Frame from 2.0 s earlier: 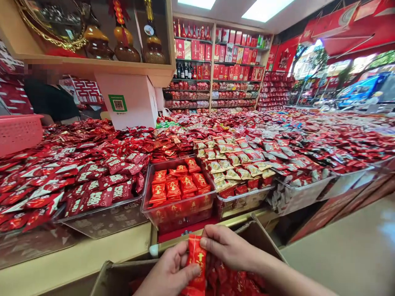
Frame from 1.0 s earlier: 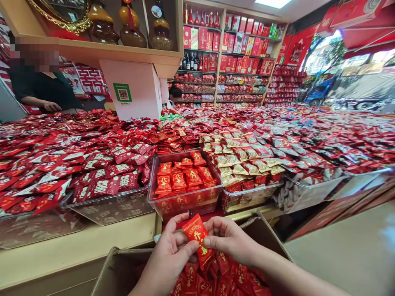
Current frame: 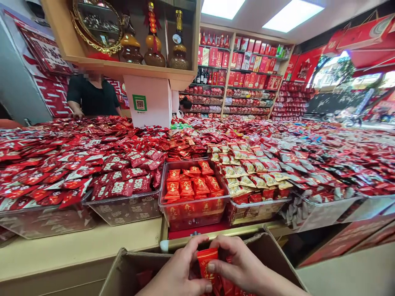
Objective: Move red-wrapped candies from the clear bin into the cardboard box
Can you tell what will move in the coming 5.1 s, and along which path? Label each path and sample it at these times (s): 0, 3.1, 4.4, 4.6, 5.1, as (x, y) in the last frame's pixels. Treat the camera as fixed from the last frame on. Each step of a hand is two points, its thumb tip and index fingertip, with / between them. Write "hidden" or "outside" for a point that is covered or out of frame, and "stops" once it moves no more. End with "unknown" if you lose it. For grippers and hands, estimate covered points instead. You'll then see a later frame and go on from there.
small stack of red-wrapped candies: (209, 268) hidden (205, 181) (190, 181) (186, 189)
left hand: (208, 289)/(213, 242) (199, 274)/(196, 282) (167, 200)/(172, 186) (169, 191)/(172, 182) (173, 190)/(177, 184)
right hand: (211, 267)/(214, 264) (191, 278)/(190, 274) (204, 186)/(205, 181) (191, 181)/(192, 175) (187, 192)/(190, 195)

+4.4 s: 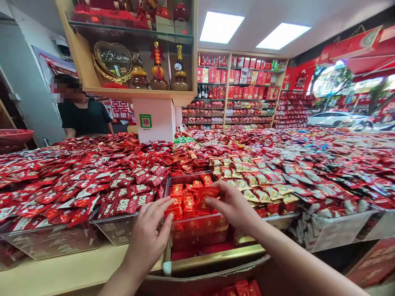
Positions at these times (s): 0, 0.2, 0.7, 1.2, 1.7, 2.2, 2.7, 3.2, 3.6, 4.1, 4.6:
small stack of red-wrapped candies: (207, 197) (193, 198) (189, 206) (190, 204) (195, 208) (194, 208) hidden hidden hidden hidden hidden
left hand: (171, 218)/(175, 203) (173, 208)/(176, 199) (176, 207)/(181, 200) (186, 208)/(188, 210) (189, 206)/(190, 207) (191, 208)/(192, 203) (188, 245)/(196, 238) (202, 291)/(218, 291) (198, 292)/(214, 293) outside (206, 292)/(213, 294)
right hand: (206, 203)/(207, 198) (193, 198)/(194, 191) (191, 209)/(193, 211) (194, 212)/(197, 214) (205, 211)/(192, 207) (203, 209)/(188, 198) (216, 209)/(211, 210) (214, 219)/(202, 211) (216, 215)/(203, 205) unknown

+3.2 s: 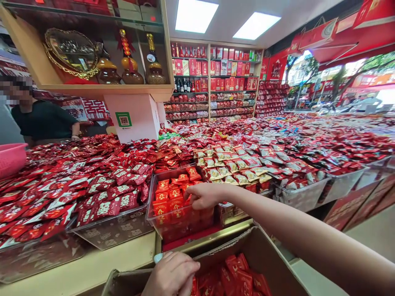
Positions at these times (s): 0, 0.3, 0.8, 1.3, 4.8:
left hand: (189, 275)/(202, 271) (186, 276)/(200, 273) (193, 283)/(205, 283) (193, 275)/(201, 275) unknown

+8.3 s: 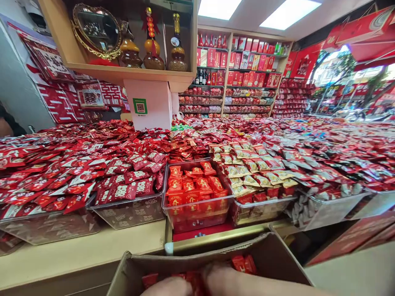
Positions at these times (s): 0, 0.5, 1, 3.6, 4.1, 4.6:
small stack of red-wrapped candies: hidden (200, 277) (204, 254) hidden hidden hidden
right hand: outside/(206, 283) outside/(201, 295) (211, 240)/(207, 264) (198, 183)/(193, 186) unknown

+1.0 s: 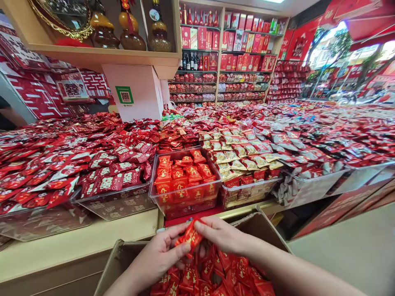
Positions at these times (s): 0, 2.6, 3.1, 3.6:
right hand: (195, 225)/(192, 247) (182, 172)/(178, 175) unknown

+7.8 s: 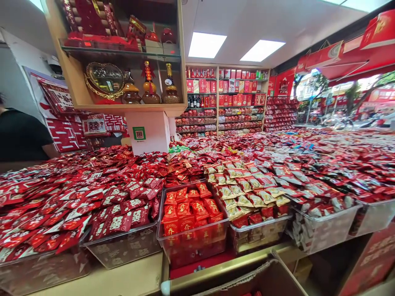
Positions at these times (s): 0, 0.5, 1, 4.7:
small stack of red-wrapped candies: hidden hidden (204, 294) outside

